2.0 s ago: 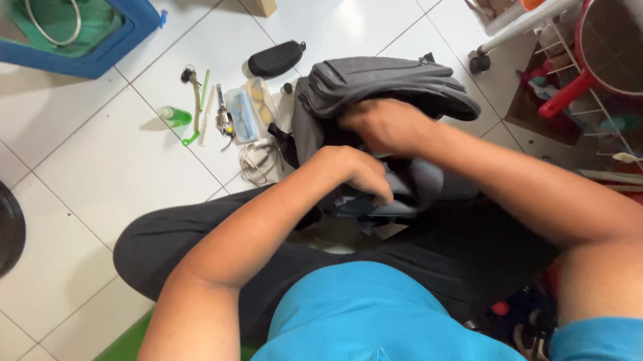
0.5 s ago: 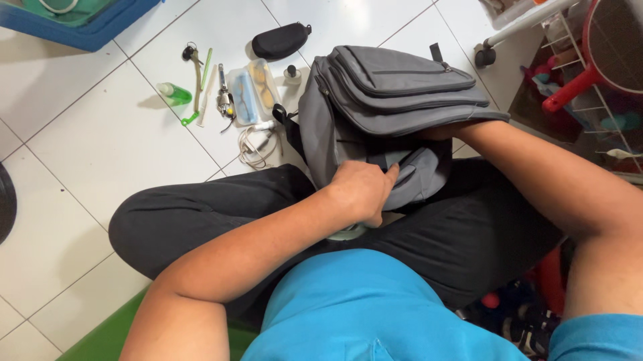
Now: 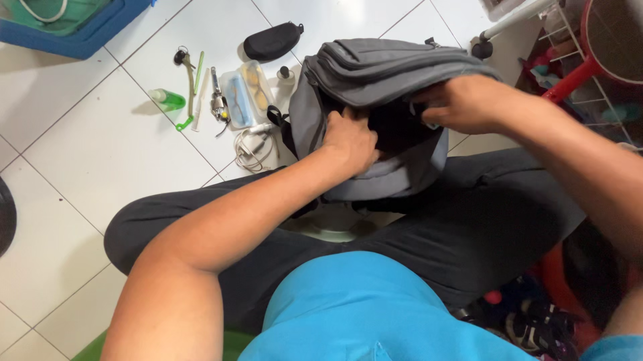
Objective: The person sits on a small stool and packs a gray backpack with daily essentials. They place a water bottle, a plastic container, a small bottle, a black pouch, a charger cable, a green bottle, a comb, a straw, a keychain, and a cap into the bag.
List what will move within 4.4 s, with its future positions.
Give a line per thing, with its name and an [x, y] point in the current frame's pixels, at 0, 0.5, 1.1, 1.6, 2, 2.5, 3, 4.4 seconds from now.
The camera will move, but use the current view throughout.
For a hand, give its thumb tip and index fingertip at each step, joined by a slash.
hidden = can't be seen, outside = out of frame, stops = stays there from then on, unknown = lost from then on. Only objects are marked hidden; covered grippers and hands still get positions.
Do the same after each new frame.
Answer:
gray backpack: [374, 120] [375, 100] [372, 104] [365, 98] [367, 110] [368, 108] [368, 111] [370, 124]
plastic water bottle: hidden [469, 94] [411, 114] [408, 95] hidden hidden hidden [397, 132]
left hand: [376, 157]/[363, 144] [367, 123]/[367, 105] [397, 140]/[369, 108] [369, 178]/[375, 163] [391, 193]/[392, 184] [390, 192]/[389, 181] [392, 192]/[395, 185] [398, 220]/[406, 212]
right hand: [427, 118]/[419, 99] [525, 104]/[486, 89] [446, 140]/[421, 139] [428, 138]/[424, 127] [421, 137]/[424, 133] [406, 147]/[407, 139] [393, 138]/[376, 120] [387, 149]/[380, 141]

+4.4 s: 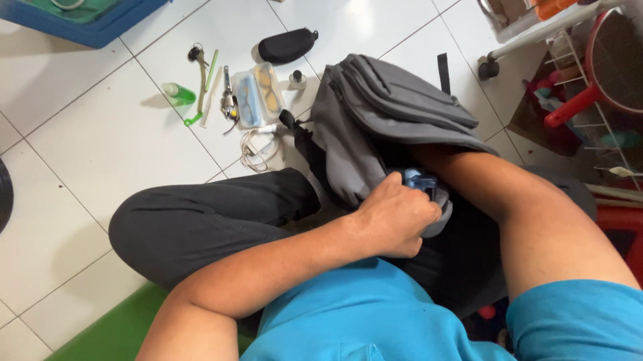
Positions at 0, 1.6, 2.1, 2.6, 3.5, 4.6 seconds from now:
gray backpack: [384, 135] [392, 110] [397, 107] [393, 116] [379, 117] hidden
left hand: [408, 233]/[416, 225] [388, 206]/[379, 199] [435, 204]/[401, 138] [449, 72]/[429, 80] [437, 86]/[423, 51] [370, 80]/[366, 83]
right hand: [396, 161]/[389, 153] [540, 16]/[535, 21] [486, 35]/[488, 7] [469, 119]/[464, 102] [451, 105]/[456, 106] unknown

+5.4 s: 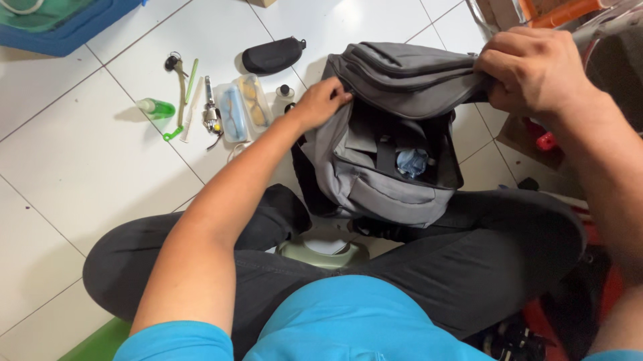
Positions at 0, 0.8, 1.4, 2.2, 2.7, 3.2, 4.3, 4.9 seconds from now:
gray backpack: [387, 132] [396, 113] [388, 134] [375, 143] [378, 132] [391, 132] [379, 128] [384, 109]
blue translucent plastic case: [233, 113] [233, 113] [233, 113] [233, 113] [228, 100] [242, 85] [412, 83] [420, 43]
left hand: [349, 95]/[337, 96] [394, 136]/[382, 96] [394, 223]/[375, 182] [345, 161]/[337, 155] [247, 130]/[213, 107] [263, 114]/[225, 92] [377, 217]/[392, 152] [387, 177]/[398, 143]
right hand: [499, 77]/[488, 66] [502, 17]/[500, 13] [465, 67]/[467, 53] [331, 101]/[315, 98] [414, 143]/[409, 130] [324, 133]/[325, 117] [428, 88]/[414, 63] [429, 40]/[414, 31]

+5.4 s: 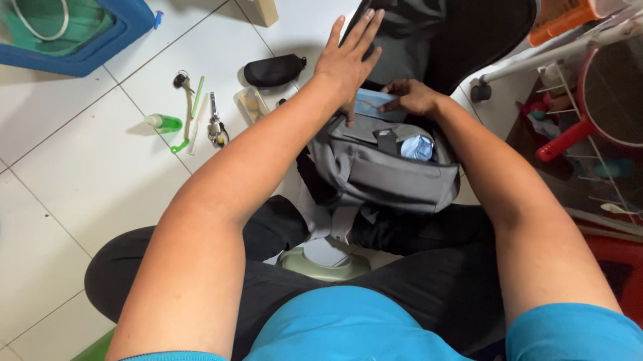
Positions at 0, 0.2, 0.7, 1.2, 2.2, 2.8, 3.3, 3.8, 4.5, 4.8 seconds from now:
gray backpack: [390, 125] [385, 134] [383, 133] [383, 134] [388, 122] [391, 123] [400, 117] [392, 121] [386, 119] [386, 119]
blue translucent plastic case: [377, 104] [371, 113] [358, 103] [355, 104] [359, 97] stops
clear plastic case with yellow glasses: [251, 104] [251, 104] hidden hidden [249, 105] [231, 84] [408, 82] [427, 79] [455, 44] [458, 43]
left hand: [341, 124]/[378, 49] [325, 104]/[363, 36] [375, 60]/[406, 11] [372, 56]/[384, 44] [273, 130]/[237, 115] [247, 116]/[209, 87] [400, 131]/[375, 97] [391, 225]/[394, 142] [371, 207]/[385, 167] [393, 216]/[382, 163]
right hand: [383, 112]/[382, 97] [379, 119]/[376, 103] [362, 112]/[363, 90] [365, 109]/[359, 92] [417, 151]/[389, 136] [420, 153]/[391, 138] [394, 113]/[386, 111] [430, 90]/[439, 68] [475, 37]/[476, 30] [475, 37]/[478, 30]

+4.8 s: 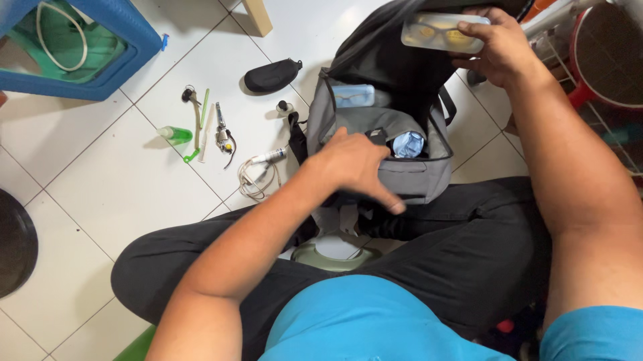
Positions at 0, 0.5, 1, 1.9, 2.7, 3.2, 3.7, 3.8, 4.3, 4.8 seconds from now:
gray backpack: [382, 115] [390, 118] [390, 118] [390, 118] [390, 118] [385, 128] stops
blue translucent plastic case: [353, 96] [340, 85] [361, 97] [352, 116] [352, 111] [341, 114] [354, 119] stops
clear plastic case with yellow glasses: [444, 33] [429, 54] [414, 60] [413, 60] [353, 92] [341, 96] [351, 96] stops
left hand: [391, 210]/[378, 159] [383, 114]/[374, 102] [373, 117]/[365, 98] [363, 123]/[356, 110] [356, 131]/[349, 121] [359, 135]/[360, 128] stops
right hand: [463, 24]/[466, 17] [440, 51]/[439, 48] [419, 63]/[424, 61] [419, 59]/[422, 52] [365, 94]/[366, 89] [371, 99]/[377, 97] [378, 80]/[371, 64] [376, 79]/[376, 70] [382, 80]/[380, 70] [377, 90]/[378, 76]

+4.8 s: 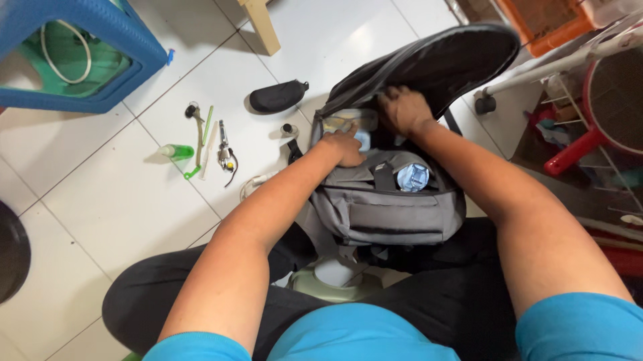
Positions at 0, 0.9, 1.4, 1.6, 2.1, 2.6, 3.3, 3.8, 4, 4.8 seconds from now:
gray backpack: [390, 155] [396, 155] [386, 170] stops
blue translucent plastic case: [357, 141] [349, 161] stops
small white spray bottle: hidden [268, 179] [268, 179] [273, 183] [284, 182] [272, 174] [342, 113] [367, 121] [390, 135] hidden
left hand: [364, 159]/[359, 148] [315, 247]/[315, 196] [252, 206]/[241, 199] [256, 198]/[254, 186] [276, 177]/[278, 175] [268, 172]/[263, 167] [346, 118]/[354, 87] [366, 136]/[371, 103] [386, 149]/[392, 119] [360, 259]/[387, 194]
right hand: [381, 115]/[383, 100] [393, 146]/[389, 136] [362, 231]/[361, 197] outside outside [352, 189]/[337, 166] [366, 129]/[342, 136] [379, 120]/[364, 96] [392, 137]/[395, 122] [378, 115]/[367, 108]

